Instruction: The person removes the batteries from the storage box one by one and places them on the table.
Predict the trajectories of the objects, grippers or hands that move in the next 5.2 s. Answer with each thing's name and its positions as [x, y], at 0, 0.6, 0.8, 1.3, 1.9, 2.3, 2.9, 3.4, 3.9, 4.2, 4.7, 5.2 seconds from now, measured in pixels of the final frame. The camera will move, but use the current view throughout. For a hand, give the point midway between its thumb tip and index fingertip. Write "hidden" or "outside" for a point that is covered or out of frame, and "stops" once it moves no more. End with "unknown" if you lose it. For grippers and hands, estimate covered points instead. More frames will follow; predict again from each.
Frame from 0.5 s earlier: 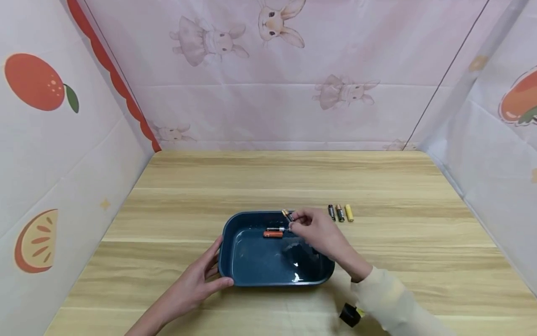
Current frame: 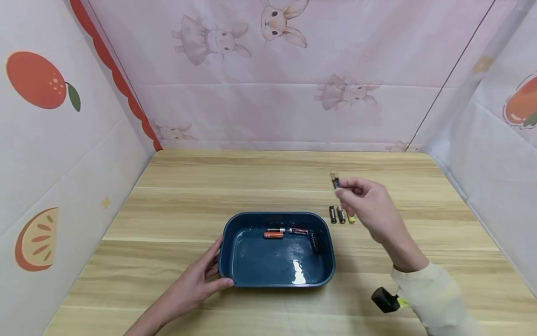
black and gold battery: [336, 181] [369, 183] [370, 187] [364, 204] [358, 214] stops
right hand: [331, 190] [364, 190] [364, 195] [359, 211] [354, 219] [353, 219] [353, 217] [355, 216] [357, 212] [355, 204] [313, 208] [279, 226]

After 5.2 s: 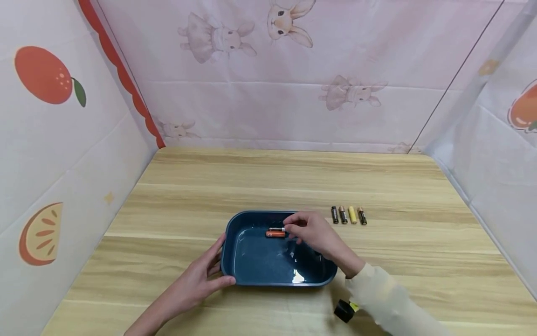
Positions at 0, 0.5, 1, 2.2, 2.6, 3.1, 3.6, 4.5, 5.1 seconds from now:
orange battery: [275, 234] [275, 234] [276, 240] [328, 192] [371, 175] [380, 200] [377, 213] [372, 217] [372, 216]
right hand: [282, 226] [275, 234] [275, 243] [324, 186] [366, 172] [373, 195] [370, 208] stops

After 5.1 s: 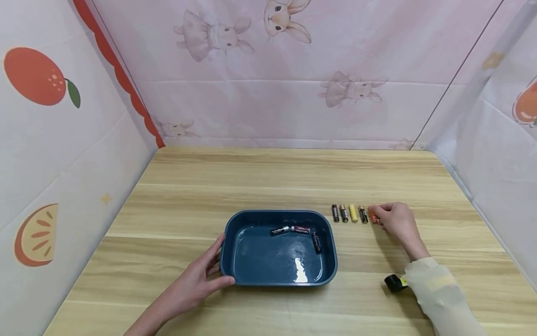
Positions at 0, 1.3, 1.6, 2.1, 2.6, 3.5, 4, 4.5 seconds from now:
dark red and silver battery: [300, 229] [300, 229] [300, 229] [296, 235] [293, 242] [308, 207] [355, 183] [384, 187]
right hand: [367, 209] [298, 220] [295, 223] [292, 235] [288, 244] [303, 209] [347, 182] [376, 184]

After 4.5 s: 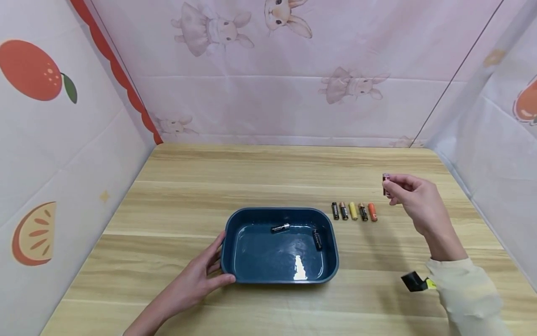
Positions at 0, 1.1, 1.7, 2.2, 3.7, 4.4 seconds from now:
dark red and silver battery: [386, 185] [386, 212] stops
right hand: [378, 181] [377, 211] [376, 212] [377, 209] [291, 217] [281, 230]

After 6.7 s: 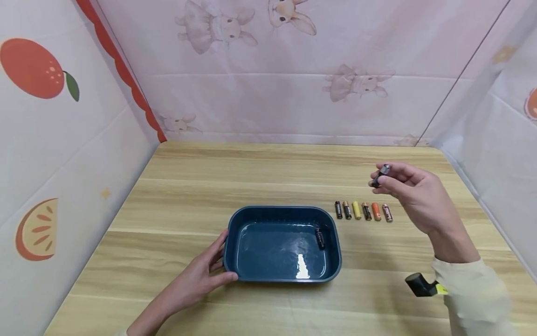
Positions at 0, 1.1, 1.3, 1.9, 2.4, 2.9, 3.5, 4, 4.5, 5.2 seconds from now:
black and silver battery: [380, 175] [402, 205] [402, 209] [399, 213] stops
black battery: [321, 239] [321, 239] [321, 239] [321, 239] [321, 239] [321, 239] [321, 239] hidden hidden [285, 241]
right hand: [373, 176] [396, 204] [395, 209] [391, 213] [394, 209] [397, 204] [352, 205] [311, 235] [308, 240] [283, 245]

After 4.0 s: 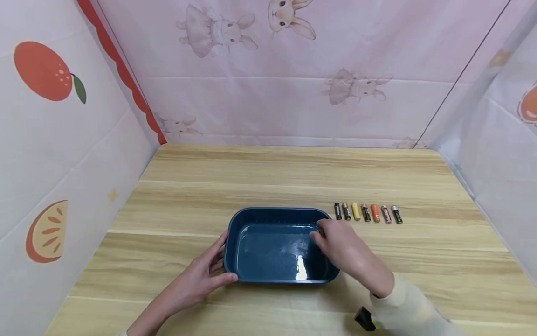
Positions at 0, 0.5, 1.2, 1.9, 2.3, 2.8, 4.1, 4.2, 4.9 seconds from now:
black battery: hidden hidden [285, 242] [311, 219] [348, 195] [380, 186] [414, 202] [412, 205] [408, 215]
right hand: [310, 236] [307, 242] [283, 247] [305, 219] [341, 196] [373, 188] [406, 202] [403, 204] [399, 213]

